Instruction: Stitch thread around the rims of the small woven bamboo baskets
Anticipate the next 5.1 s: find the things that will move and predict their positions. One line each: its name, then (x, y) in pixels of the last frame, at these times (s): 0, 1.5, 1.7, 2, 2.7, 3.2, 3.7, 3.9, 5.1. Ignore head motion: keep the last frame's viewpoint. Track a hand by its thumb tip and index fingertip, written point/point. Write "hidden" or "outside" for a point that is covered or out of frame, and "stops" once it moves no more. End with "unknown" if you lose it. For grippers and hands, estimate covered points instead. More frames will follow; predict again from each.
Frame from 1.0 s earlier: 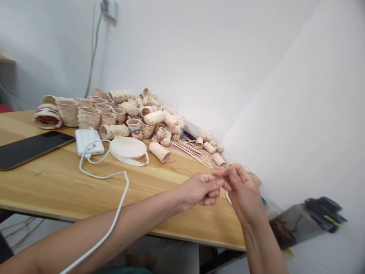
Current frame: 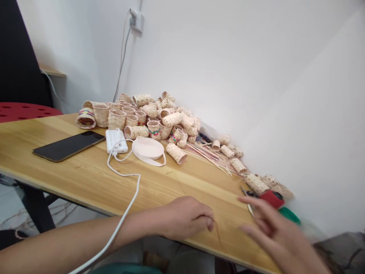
thin orange-red thread: (217, 230) (235, 161) (232, 168) (224, 179) (212, 182) (209, 183) (212, 184) (210, 185) (209, 187)

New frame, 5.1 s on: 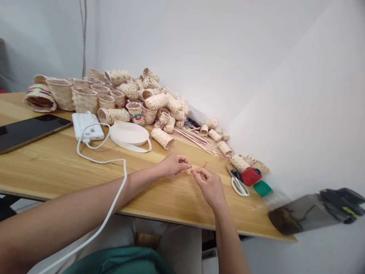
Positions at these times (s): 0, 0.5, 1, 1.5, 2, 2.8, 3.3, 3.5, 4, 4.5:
left hand: (197, 167)/(189, 169) (196, 166)/(190, 169) (191, 160)/(186, 162) (194, 170)/(190, 172) (190, 164)/(188, 169) (188, 163)/(187, 167) (191, 165)/(188, 169) (192, 166)/(189, 169) (188, 157)/(184, 162) (188, 158)/(183, 164)
right hand: (194, 171)/(191, 175) (193, 166)/(189, 165) (193, 165)/(190, 167) (194, 167)/(191, 165) (192, 167)/(190, 171) (191, 167)/(193, 171) (192, 166)/(193, 170) (192, 167)/(191, 167) (196, 168)/(195, 170) (200, 164)/(198, 167)

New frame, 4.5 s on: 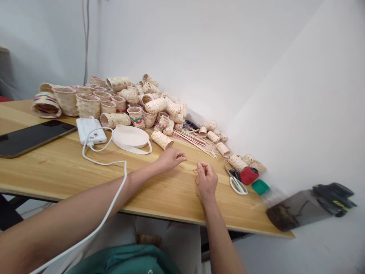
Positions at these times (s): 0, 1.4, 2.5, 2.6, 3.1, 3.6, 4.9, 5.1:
thin orange-red thread: (194, 170) (189, 159) (202, 175) (204, 176) (216, 178) stops
small cylindrical woven bamboo basket: (162, 140) (162, 140) (163, 139) (173, 141) (175, 158) (176, 159) (180, 162) (180, 163)
left hand: (186, 158)/(182, 164) (188, 151)/(184, 156) (167, 146)/(176, 141) (174, 149)/(181, 137) (183, 155)/(182, 140) (183, 163)/(183, 142) (189, 164)/(191, 165) (189, 165)/(191, 167)
right hand: (199, 164)/(197, 167) (189, 168)/(189, 172) (195, 144)/(191, 139) (195, 146)/(192, 140) (188, 157)/(188, 149) (188, 157)/(187, 158) (191, 157)/(189, 159) (191, 156)/(189, 158)

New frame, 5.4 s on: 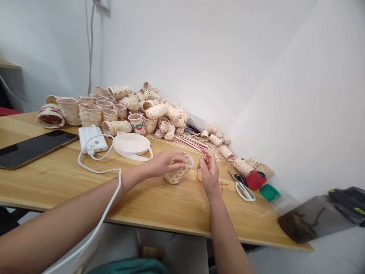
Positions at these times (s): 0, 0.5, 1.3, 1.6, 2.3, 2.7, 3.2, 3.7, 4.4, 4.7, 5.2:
thin orange-red thread: (221, 185) (220, 186) (219, 185) (219, 185) (219, 185) (219, 185) (221, 186) (221, 186) (219, 185) (220, 186) (212, 184)
small cylindrical woven bamboo basket: (179, 169) (174, 167) (173, 165) (173, 165) (175, 162) (179, 156) (181, 153) (183, 157) (182, 157) (180, 155) (180, 172)
left hand: (186, 166)/(187, 168) (184, 160)/(182, 165) (182, 159)/(180, 163) (181, 158)/(180, 163) (183, 159)/(182, 163) (186, 159)/(183, 163) (186, 159)/(185, 161) (188, 164)/(186, 166) (188, 162)/(184, 166) (186, 160)/(184, 163) (188, 165)/(191, 167)
right hand: (201, 159)/(200, 151) (192, 163)/(187, 163) (189, 165)/(185, 162) (190, 165)/(185, 162) (190, 165)/(186, 163) (190, 165)/(187, 164) (189, 165)/(187, 161) (192, 164)/(191, 161) (187, 166)/(189, 166) (187, 169)/(190, 163) (211, 171)/(205, 170)

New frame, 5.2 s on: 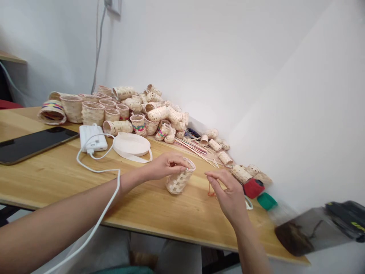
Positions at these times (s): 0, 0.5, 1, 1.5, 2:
thin orange-red thread: (211, 190) (204, 189) (202, 189) (201, 189) (197, 184)
left hand: (188, 170)/(191, 171) (187, 179)/(185, 183) stops
right hand: (210, 177)/(205, 176) (202, 180)/(191, 179) (202, 179)/(190, 180) (198, 178)/(189, 182) (192, 177)/(186, 184)

